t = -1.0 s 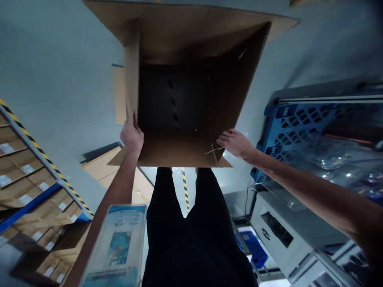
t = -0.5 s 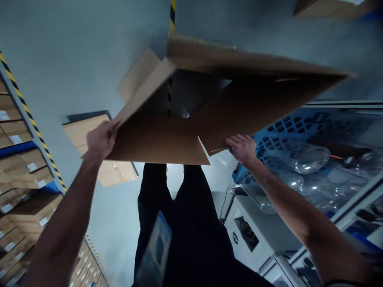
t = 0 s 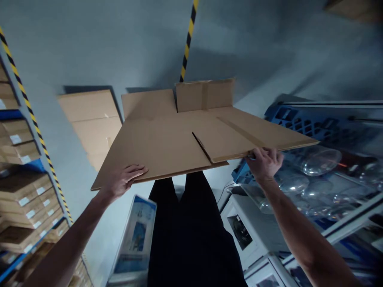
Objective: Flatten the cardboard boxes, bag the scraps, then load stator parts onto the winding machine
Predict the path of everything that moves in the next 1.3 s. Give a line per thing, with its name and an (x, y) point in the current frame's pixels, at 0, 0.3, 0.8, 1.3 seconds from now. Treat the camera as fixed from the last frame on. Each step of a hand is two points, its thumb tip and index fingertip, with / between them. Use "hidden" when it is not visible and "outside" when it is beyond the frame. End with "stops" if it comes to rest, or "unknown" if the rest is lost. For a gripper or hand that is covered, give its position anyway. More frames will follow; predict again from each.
large brown cardboard box: (189, 134) (168, 139) (128, 98) (108, 58)
small thin cutting tool: (250, 155) (232, 146) outside (252, 137)
left hand: (129, 178)/(146, 170) (123, 178)/(127, 167) unknown
right hand: (248, 154)/(250, 157) (226, 143)/(231, 148) (225, 28)/(263, 49) (243, 128)/(248, 141)

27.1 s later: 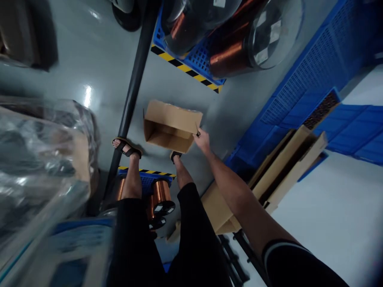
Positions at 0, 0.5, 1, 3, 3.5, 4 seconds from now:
small taped cardboard box: (172, 127) (175, 101) (175, 101) (169, 99) (164, 102) (162, 101)
small thin cutting tool: (197, 132) (194, 152) (177, 149) (222, 151) (154, 122) (142, 148)
right hand: (193, 135)/(192, 131) (194, 154)/(192, 149) (177, 150)/(174, 145) (220, 150)/(224, 155) (157, 122)/(154, 121) (147, 147)/(141, 147)

